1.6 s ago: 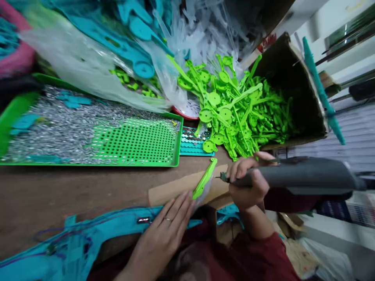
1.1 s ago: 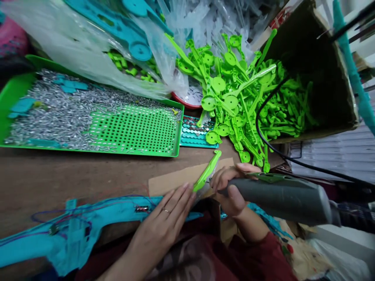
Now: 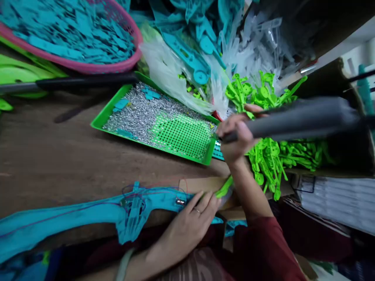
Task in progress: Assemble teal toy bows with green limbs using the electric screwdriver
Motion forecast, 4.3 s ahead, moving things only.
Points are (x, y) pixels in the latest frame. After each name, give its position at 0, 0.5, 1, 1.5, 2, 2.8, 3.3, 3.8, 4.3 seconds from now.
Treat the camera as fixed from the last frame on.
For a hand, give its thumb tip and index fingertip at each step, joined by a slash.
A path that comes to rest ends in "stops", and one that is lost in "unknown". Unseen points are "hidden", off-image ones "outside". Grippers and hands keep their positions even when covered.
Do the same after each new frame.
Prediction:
grey electric screwdriver: (290, 123) (230, 83) (312, 179) outside hidden hidden hidden hidden hidden
wired teal bow body with green limb: (132, 212) (136, 212) (135, 208) (137, 214) (137, 214) (137, 205) (130, 222) (119, 250) (161, 214)
teal bow half shell: hidden hidden hidden (323, 239) (323, 239) (335, 172) (340, 157) (350, 228) (350, 228)
left hand: (206, 218)/(218, 201) (202, 223)/(213, 207) (197, 217)/(210, 204) (201, 217)/(210, 205) (203, 219)/(211, 205) (197, 210)/(210, 204) unknown
right hand: (247, 130)/(252, 118) (205, 98)/(213, 93) (266, 161)/(270, 145) (240, 246)/(253, 225) unknown

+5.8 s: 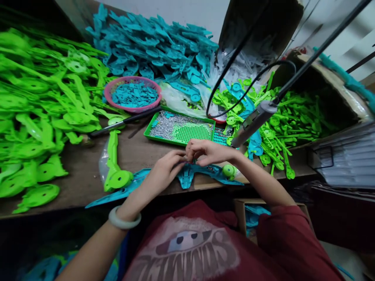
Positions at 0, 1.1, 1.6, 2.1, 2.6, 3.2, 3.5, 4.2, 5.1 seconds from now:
left hand: (186, 163)/(188, 164) (190, 175)/(191, 173) (190, 180)/(191, 175) (193, 181)/(193, 172) (193, 181)/(191, 173) (192, 180)/(192, 175) (192, 181)/(194, 173) (191, 180)/(191, 178) (190, 180)/(190, 178)
right hand: (200, 163)/(192, 165) (192, 154)/(188, 157) (201, 161)/(200, 165) (194, 161)/(196, 161) (194, 162)/(193, 166) (194, 160)/(193, 163) (194, 160)/(192, 163) (192, 162)/(193, 168) (191, 174)/(188, 173)

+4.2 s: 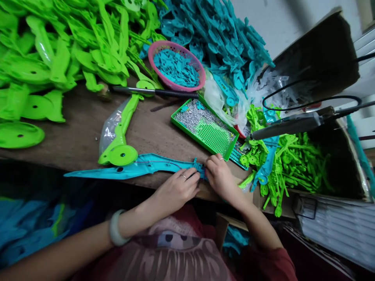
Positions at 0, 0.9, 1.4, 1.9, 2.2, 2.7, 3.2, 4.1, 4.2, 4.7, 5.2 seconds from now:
left hand: (198, 186)/(198, 184) (199, 186)/(198, 184) (199, 188)/(202, 180) (198, 186)/(204, 176) (198, 185)/(204, 175) (199, 184)/(206, 172) (199, 184)/(206, 173) (199, 185)/(205, 174) (199, 185)/(205, 174) (192, 185)/(213, 177) (193, 184)/(210, 173)
right hand: (206, 168)/(204, 173) (202, 181)/(198, 178) (213, 173)/(208, 172) (215, 174)/(210, 172) (215, 169)/(208, 170) (215, 178)/(217, 178) (215, 177)/(212, 178) (218, 177)/(216, 182) (218, 178)/(215, 182) (214, 190)/(210, 184) (217, 180)/(214, 181)

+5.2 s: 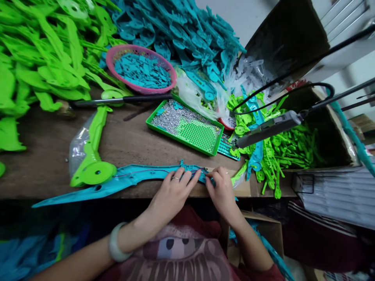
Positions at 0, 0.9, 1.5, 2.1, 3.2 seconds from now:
left hand: (184, 185)/(199, 171) (184, 185)/(203, 174) (185, 185)/(200, 175) (186, 185)/(192, 177) (187, 184)/(190, 175)
right hand: (208, 176)/(205, 178) (208, 188)/(203, 183) (207, 170)/(202, 172) (200, 173)/(201, 175) (200, 169)/(198, 171)

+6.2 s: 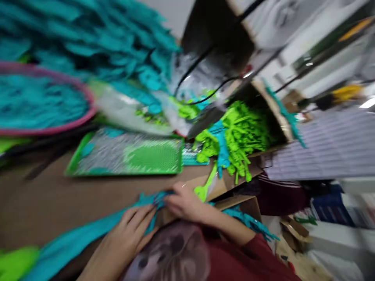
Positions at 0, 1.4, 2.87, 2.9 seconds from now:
right hand: (164, 208)/(162, 204) (168, 205)/(167, 201) (158, 225)/(153, 213) (157, 225)/(152, 212)

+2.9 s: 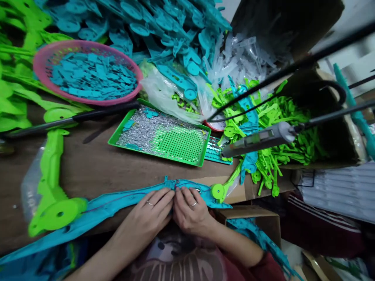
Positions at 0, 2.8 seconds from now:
teal bow half shell: (250, 124) (355, 184)
right hand: (173, 210)/(171, 197) (349, 181)/(334, 173)

